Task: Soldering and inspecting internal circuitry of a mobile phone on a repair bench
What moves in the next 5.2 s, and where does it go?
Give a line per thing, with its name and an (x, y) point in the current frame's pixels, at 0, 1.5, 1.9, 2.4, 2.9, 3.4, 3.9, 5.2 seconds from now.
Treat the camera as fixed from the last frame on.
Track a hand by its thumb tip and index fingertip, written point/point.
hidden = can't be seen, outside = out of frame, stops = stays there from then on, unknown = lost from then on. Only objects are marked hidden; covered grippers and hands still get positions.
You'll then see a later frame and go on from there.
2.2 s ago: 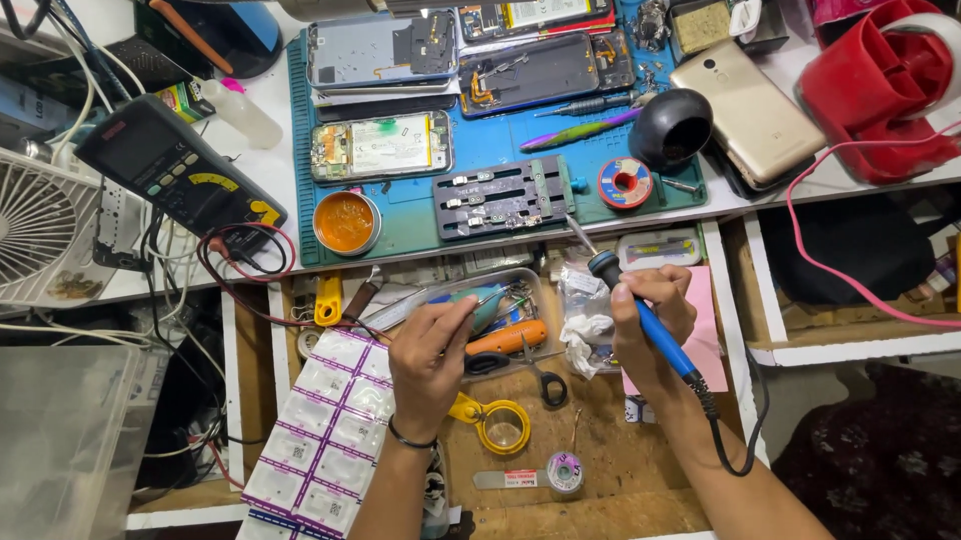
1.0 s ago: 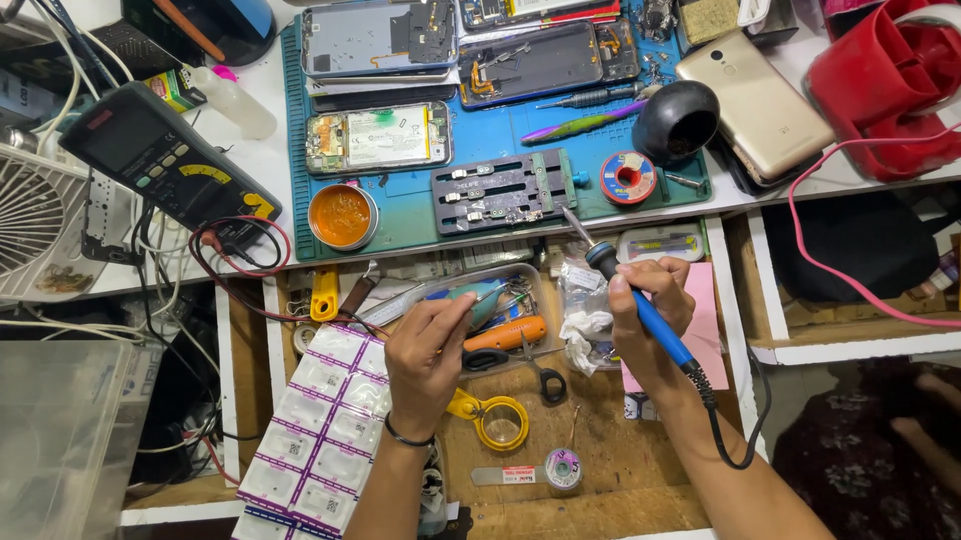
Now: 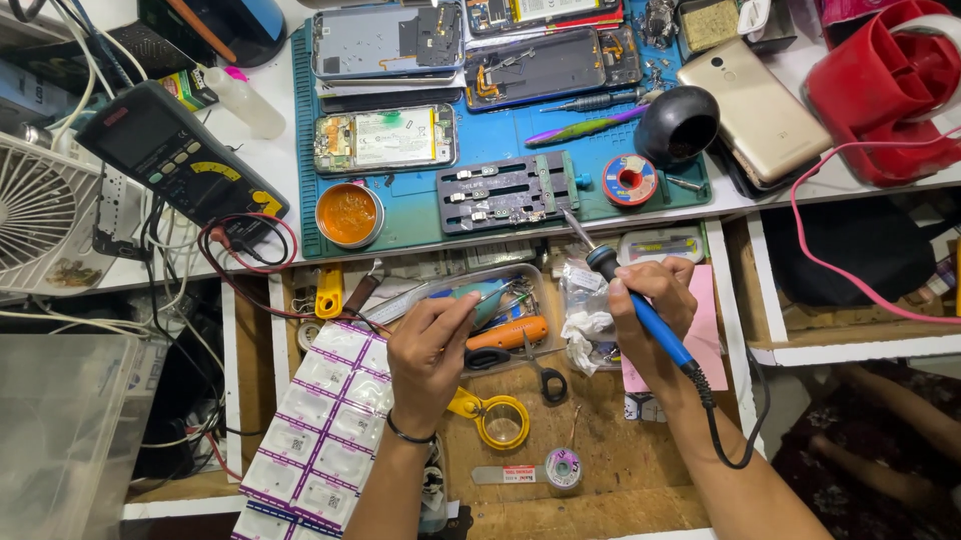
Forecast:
blue-handled soldering iron: (637, 303) (632, 303) (645, 299) (657, 290) (647, 292) (648, 294) (647, 294) (665, 288)
curved metal tweezers: (476, 301) (475, 302) (477, 302) (484, 301) (524, 266) (539, 252) stops
left hand: (469, 313)/(478, 294) (469, 314)/(478, 295) (469, 314)/(477, 294) (480, 314)/(485, 290) (522, 281)/(525, 252) (544, 259)/(540, 238) (542, 260)/(540, 239) (536, 266)/(535, 245)
right hand: (613, 278)/(615, 279) (603, 280)/(606, 279) (619, 276)/(621, 275) (634, 268)/(636, 268) (627, 272)/(629, 270) (626, 273)/(629, 272) (627, 272)/(627, 272) (646, 261)/(642, 261)

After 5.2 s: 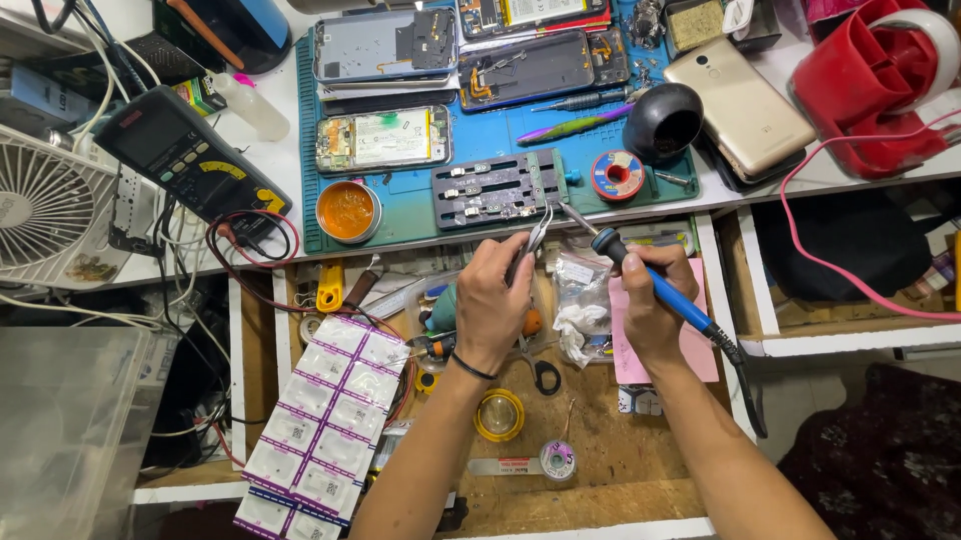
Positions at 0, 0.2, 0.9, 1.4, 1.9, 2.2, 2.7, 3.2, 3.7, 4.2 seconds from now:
blue-handled soldering iron: (653, 279) (654, 277) (658, 270) (656, 272) (671, 260) (677, 260) (750, 237) (755, 193) (765, 256) (753, 258)
curved metal tweezers: (527, 247) (527, 247) (473, 296) (486, 295) (489, 294) (487, 294) (485, 299) stops
left hand: (527, 259)/(527, 238) (528, 257)/(528, 237) (485, 299)/(480, 275) (493, 298)/(492, 273) (497, 299)/(494, 276) (494, 298)/(492, 274) (494, 309)/(490, 286) stops
right hand: (634, 252)/(632, 253) (636, 251)/(632, 252) (637, 249)/(638, 251) (639, 253)/(638, 255) (662, 239)/(660, 250) (671, 238)/(670, 250) (744, 210)/(744, 218) (743, 165)/(742, 180) (766, 236)/(773, 257) (754, 232)/(756, 270)

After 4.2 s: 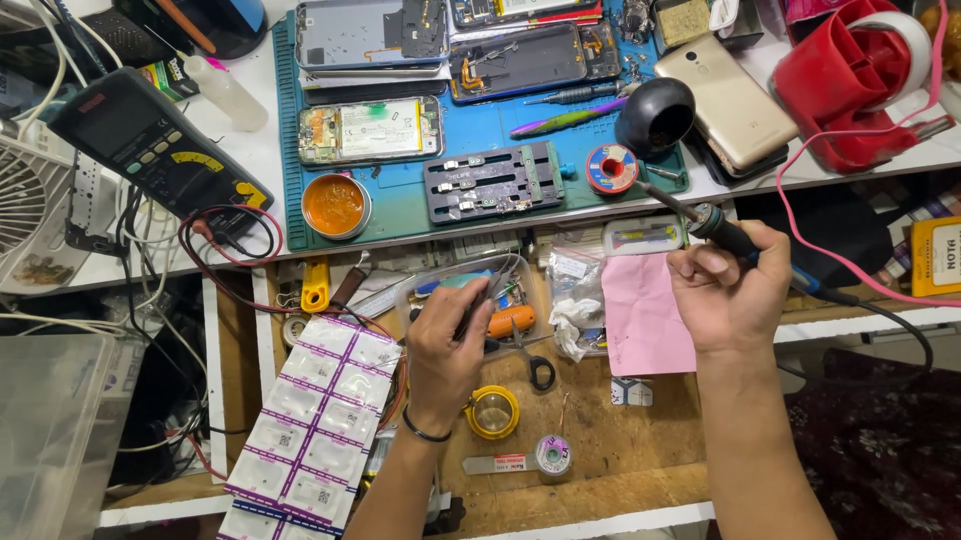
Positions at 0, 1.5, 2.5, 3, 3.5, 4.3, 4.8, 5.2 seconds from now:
blue-handled soldering iron: (746, 249) (743, 183) (738, 184) (785, 217) (773, 223) (753, 238) (728, 245) (593, 316)
curved metal tweezers: (482, 295) (480, 297) (479, 298) (481, 297) (478, 296) (479, 296) (472, 296) (432, 287)
left hand: (492, 307)/(487, 283) (490, 307)/(485, 284) (488, 302)/(487, 277) (488, 307)/(484, 280) (486, 306)/(483, 280) (486, 304)/(484, 279) (480, 297)/(477, 273) (447, 276)/(448, 262)
right hand: (747, 224)/(749, 261) (733, 165)/(735, 170) (725, 159)/(725, 165) (789, 195)/(780, 213) (778, 205)/(765, 223) (762, 217)/(736, 227) (735, 226)/(716, 227) (573, 304)/(580, 289)

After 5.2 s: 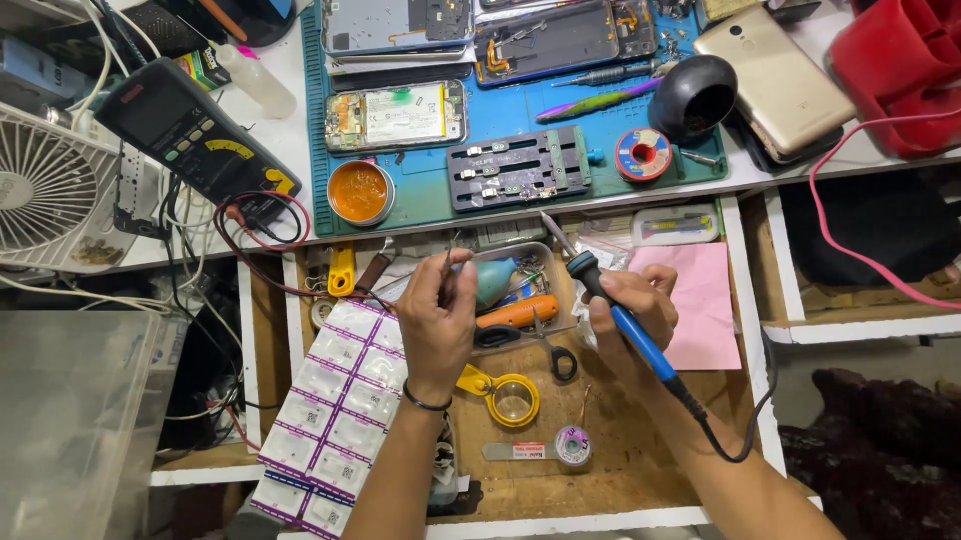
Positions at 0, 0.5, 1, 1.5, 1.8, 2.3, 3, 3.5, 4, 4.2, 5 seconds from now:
blue-handled soldering iron: (616, 310) (609, 300) (597, 303) (596, 301) (595, 300) (594, 299) (595, 298) (595, 299) (599, 303) (598, 300) (593, 296)
curved metal tweezers: (451, 278) (473, 214) (493, 196) stops
left hand: (466, 267)/(467, 252) (475, 224)/(471, 170) (483, 199)/(508, 186) (490, 189)/(508, 183) stops
right hand: (595, 298)/(602, 283) (583, 291)/(592, 278) (572, 293)/(580, 277) (569, 289)/(577, 275) (570, 287)/(576, 277) (570, 287)/(576, 275) (571, 283)/(576, 273) (572, 288)/(578, 273) (574, 294)/(582, 278) (573, 291)/(580, 275) (571, 283)/(576, 271)

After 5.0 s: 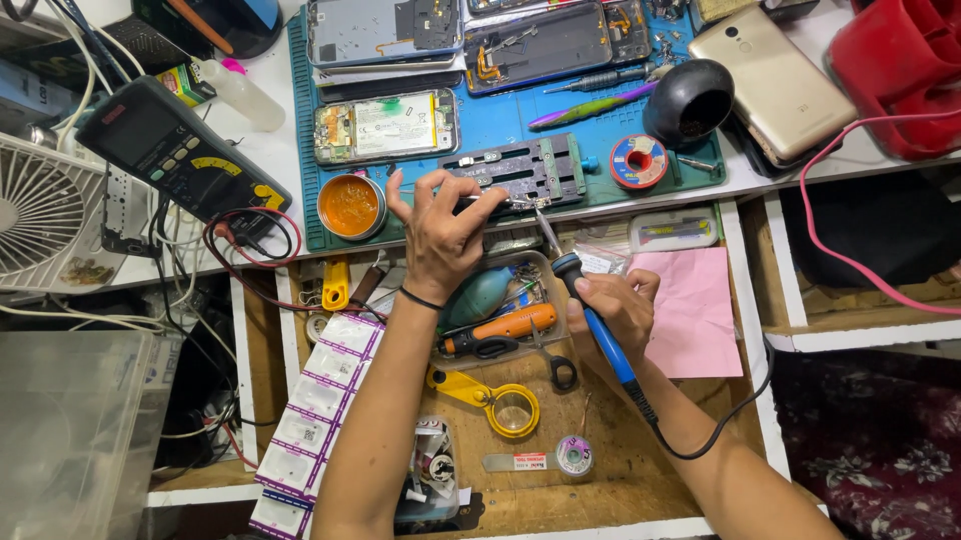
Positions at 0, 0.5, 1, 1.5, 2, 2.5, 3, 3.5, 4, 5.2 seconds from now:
blue-handled soldering iron: (589, 309) (589, 309) (590, 310) (590, 312) (589, 309) (591, 310) (622, 332) (681, 315) (692, 311) (706, 309)
curved metal tweezers: (482, 201) (482, 201) (483, 200) (482, 200) (482, 200) (483, 200) (471, 196) (466, 236) (494, 351) (484, 300)
yellow folding magnifying glass: (493, 399) (493, 399) (493, 399) (493, 399) (493, 399) (493, 399) (493, 399) (493, 399) (493, 399) (517, 265)
left hand: (482, 201)/(501, 195) (481, 200)/(500, 195) (482, 200)/(500, 195) (483, 200)/(499, 195) (483, 199)/(499, 195) (482, 200)/(499, 196) (470, 199)/(491, 189) (453, 248)/(466, 231) (499, 356)/(488, 341) (511, 295)/(498, 270)
right hand: (566, 295)/(570, 283) (566, 296)/(570, 282) (569, 291)/(571, 284) (570, 292)/(573, 286) (567, 294)/(570, 285) (567, 294)/(570, 285) (600, 320)/(599, 306) (666, 307)/(668, 286) (674, 305)/(683, 280) (693, 302)/(703, 276)

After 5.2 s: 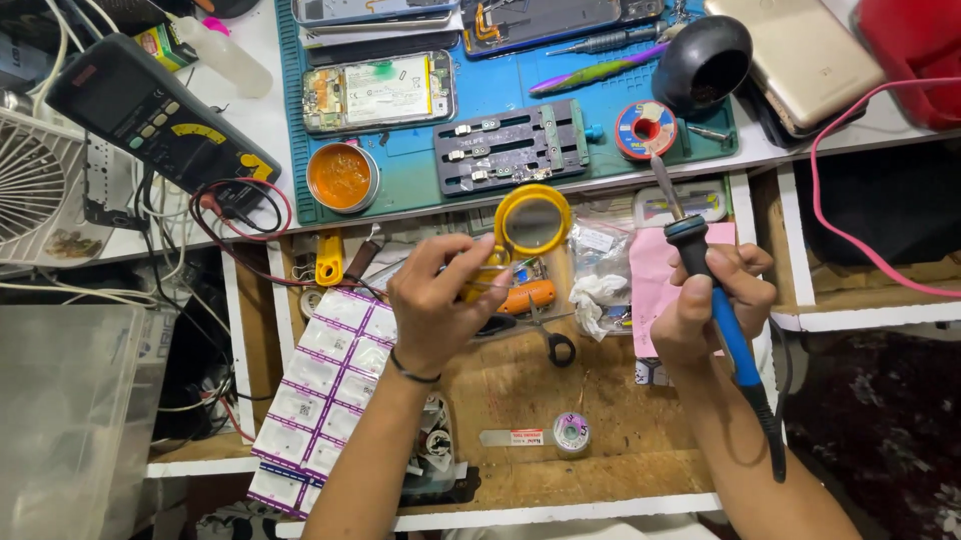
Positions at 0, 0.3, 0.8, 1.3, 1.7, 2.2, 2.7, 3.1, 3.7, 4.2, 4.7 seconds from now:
blue-handled soldering iron: (712, 287) (709, 285) (704, 285) (701, 284) (702, 284) (701, 284) (716, 290) (716, 254) (734, 247) (652, 275) (631, 270)
curved metal tweezers: (480, 276) (496, 254) (492, 261) (492, 263) (492, 265) (492, 264) (514, 385) (490, 402) (461, 283) (507, 250) (442, 259)
yellow folding magnifying glass: (515, 240) (524, 216) (519, 220) (519, 222) (519, 223) (519, 221) (544, 363) (510, 401) (502, 406) stops
left hand: (508, 271)/(495, 245) (521, 244)/(507, 217) (512, 246)/(501, 221) (512, 248)/(501, 223) (511, 249)/(500, 222) (509, 248)/(501, 220) (523, 375)/(527, 351) (499, 428)/(493, 390) (486, 280)/(488, 273) (529, 244)/(528, 242) (459, 248)/(462, 244)
right hand: (698, 280)/(709, 252) (694, 281)/(707, 251) (690, 283)/(704, 253) (688, 282)/(703, 252) (686, 281)/(701, 251) (687, 282)/(701, 252) (707, 277)/(712, 261) (711, 238)/(702, 234) (733, 222)/(717, 225) (628, 255)/(636, 240) (604, 255)/(610, 239)

